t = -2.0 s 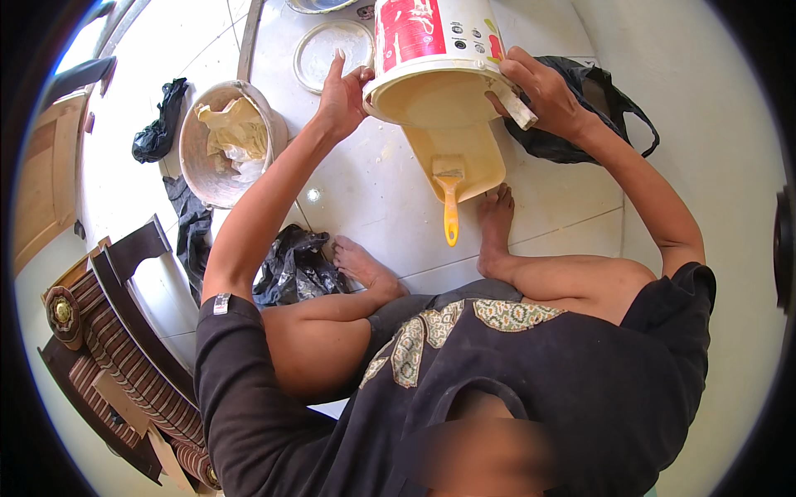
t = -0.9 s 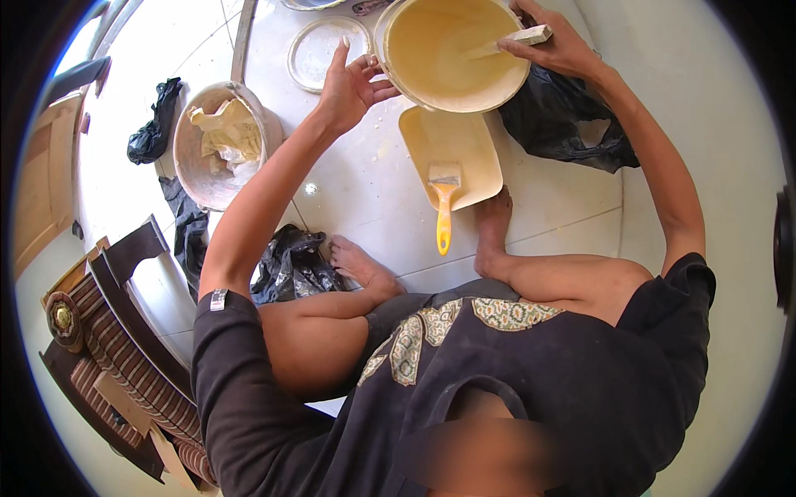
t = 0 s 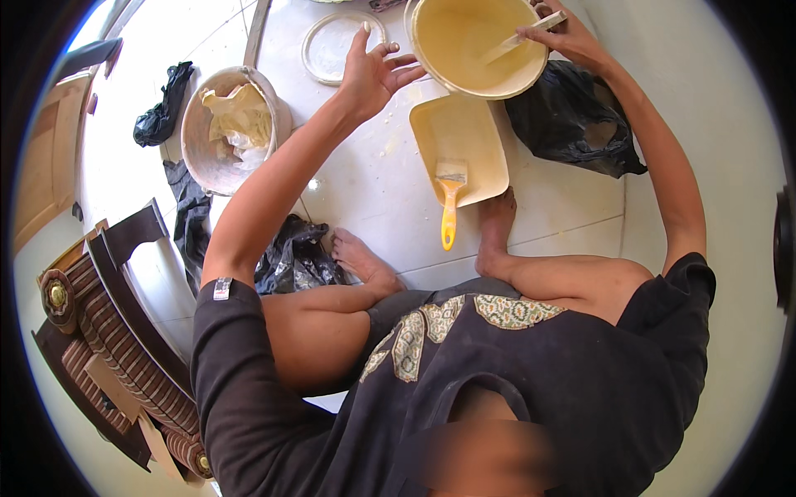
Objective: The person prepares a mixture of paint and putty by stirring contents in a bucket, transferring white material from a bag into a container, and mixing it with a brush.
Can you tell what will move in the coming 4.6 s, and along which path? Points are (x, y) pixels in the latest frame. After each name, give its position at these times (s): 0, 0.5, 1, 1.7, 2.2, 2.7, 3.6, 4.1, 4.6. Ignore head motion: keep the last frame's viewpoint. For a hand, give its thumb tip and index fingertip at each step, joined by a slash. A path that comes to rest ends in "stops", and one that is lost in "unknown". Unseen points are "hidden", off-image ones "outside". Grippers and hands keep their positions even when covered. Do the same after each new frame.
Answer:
white paint bucket with red label: (476, 43) (481, 30) (453, 15) (424, 22) stops
wooden stirring stick: (521, 37) (512, 30) outside outside stops
yellow-handled paintbrush: (450, 200) (450, 200) (450, 200) (459, 196) (480, 159) (486, 133) (488, 187) (489, 128) (509, 167)
paint-stained black cloth: (269, 251) (269, 251) (269, 251) (257, 285) (281, 220) (285, 215) (292, 219) stops
left hand: (363, 25)/(402, 44) (371, 6)/(399, 26) outside (316, 280)/(309, 261) (379, 150)/(373, 120) (387, 156)/(381, 133) (401, 189)/(401, 150) (403, 190)/(403, 151) unknown
right hand: (522, 31)/(524, 8) (515, 10)/outside outside (476, 231)/(444, 229) (493, 174)/(481, 159) (520, 157)/(491, 142) (507, 198)/(494, 183) (517, 146)/(502, 133) (522, 175)/(518, 166)

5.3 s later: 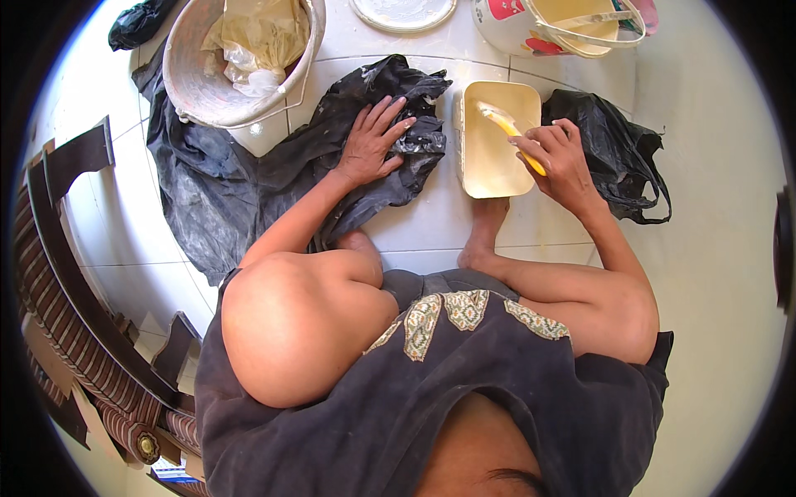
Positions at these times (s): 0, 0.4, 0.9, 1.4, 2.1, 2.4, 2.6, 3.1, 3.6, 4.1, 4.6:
yellow-handled paintbrush: (511, 133) (524, 141) (519, 177) (521, 187) (509, 132) (511, 121) (525, 124) (535, 149) (536, 141) (534, 167) (540, 127)
right hand: (527, 156)/(513, 139) (534, 165)/(528, 149) (531, 192)/(522, 177) (542, 199)/(530, 187) (523, 149)/(511, 134) (527, 140)/(513, 122) (538, 143)/(528, 125) (552, 162)/(549, 150) (552, 155)/(550, 142) (542, 166)/(546, 160) (548, 141)/(548, 132)

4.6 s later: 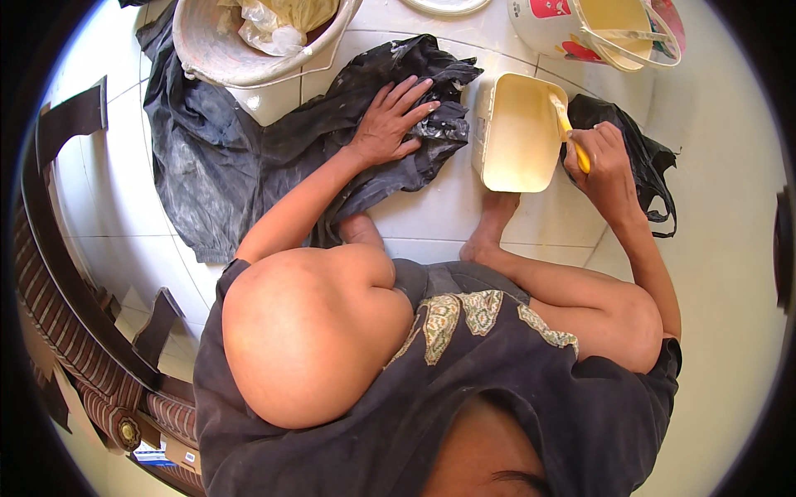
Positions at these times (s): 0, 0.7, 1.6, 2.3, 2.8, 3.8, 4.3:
yellow-handled paintbrush: (567, 130) (549, 157) (535, 141) (545, 148) (543, 179) (540, 115) (561, 132)
right hand: (573, 145)/(575, 137) (575, 154)/(566, 151) (549, 158)/(540, 139) (558, 168)/(548, 149) (554, 194)/(545, 178) (551, 133)/(545, 114) (570, 144)/(569, 129)

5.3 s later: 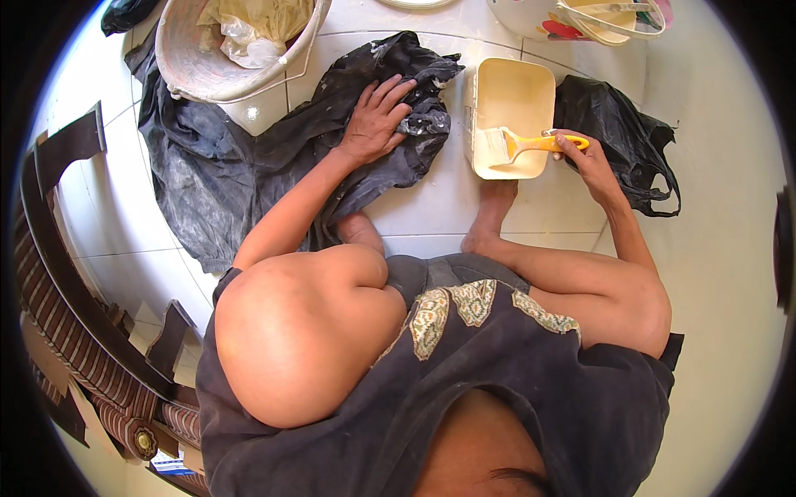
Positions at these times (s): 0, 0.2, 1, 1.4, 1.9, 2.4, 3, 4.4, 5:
yellow-handled paintbrush: (535, 144) (537, 144) (549, 150) (548, 153) (521, 152) (522, 157) (537, 124) (519, 156) (524, 98)
right hand: (557, 137)/(545, 135) (566, 135)/(554, 135) (564, 134)/(559, 141) (565, 156)/(560, 144) (536, 158)/(527, 147) (536, 162)/(527, 153) (557, 138)/(550, 123) (535, 164)/(525, 152) (534, 115)/(529, 96)

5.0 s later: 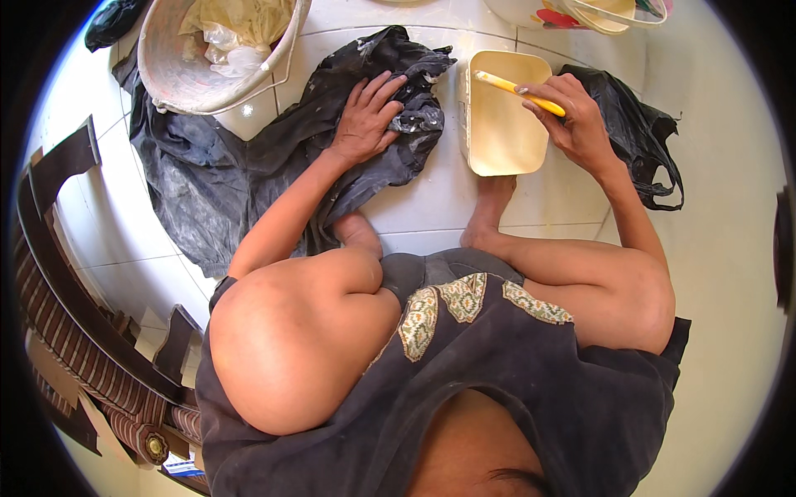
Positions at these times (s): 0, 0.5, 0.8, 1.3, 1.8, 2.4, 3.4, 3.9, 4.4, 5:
yellow-handled paintbrush: (519, 91) (539, 102) (540, 131) (521, 139) (526, 100) (538, 136) (553, 126) (530, 122) (526, 138) (516, 153)
paint-stained black cloth: (274, 149) (276, 151) (276, 151) (277, 150) (276, 152) (276, 152) (277, 150) (274, 149) (302, 114) (309, 113)
left hand: (397, 129)/(398, 108) (395, 131)/(399, 109) (396, 129)/(398, 109) (393, 129)/(397, 108) (394, 129)/(397, 109) (394, 128)/(397, 108) (394, 129)/(397, 108) (393, 126)/(396, 105) (436, 53)/(466, 13) (446, 55)/(477, 16)
right hand: (529, 108)/(524, 88) (551, 125)/(543, 106) (554, 148)/(550, 134) (536, 153)/(528, 138) (540, 124)/(531, 105) (552, 147)/(546, 134) (573, 119)/(563, 115) (542, 144)/(535, 127) (537, 162)/(534, 145) (524, 177)/(524, 159)

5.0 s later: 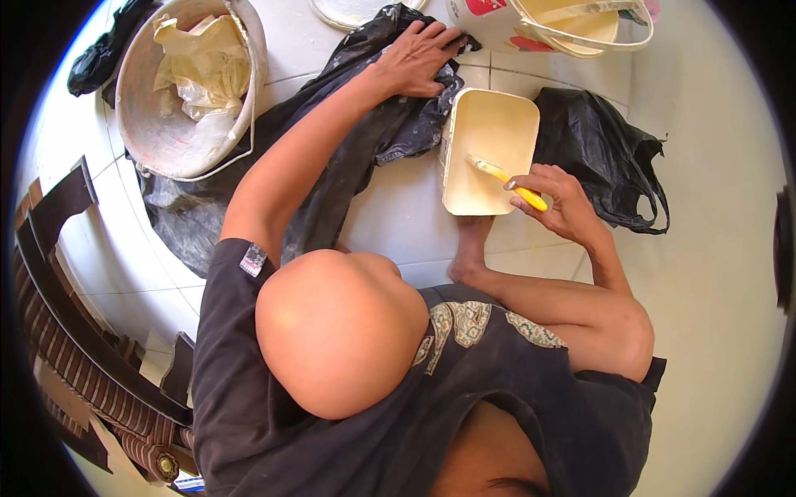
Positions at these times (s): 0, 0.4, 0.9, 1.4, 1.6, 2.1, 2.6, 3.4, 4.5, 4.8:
yellow-handled paintbrush: (506, 180) (511, 181) (513, 175) (533, 158) (540, 161) (527, 175) (529, 172) (514, 164) (516, 149) (510, 168)
paint-stained black cloth: (305, 149) (306, 142) (307, 144) (301, 144) (301, 143) (282, 169) (276, 172) stops
left hand: (436, 80)/(466, 38) (452, 76)/(489, 48) (450, 79)/(485, 61) (446, 76)/(466, 34) (444, 80)/(470, 45) (397, 130)/(413, 103) (426, 142)/(432, 108) (461, 136)/(447, 127) (439, 129)/(429, 122) (439, 129)/(428, 124)
right hand: (515, 203)/(514, 186) (517, 204)/(517, 185) (520, 194)/(519, 177) (542, 176)/(542, 160) (547, 174)/(547, 157) (544, 173)/(533, 168) (566, 174)/(546, 170) (526, 176)/(527, 161) (521, 167)/(524, 150) (520, 183)/(516, 166)

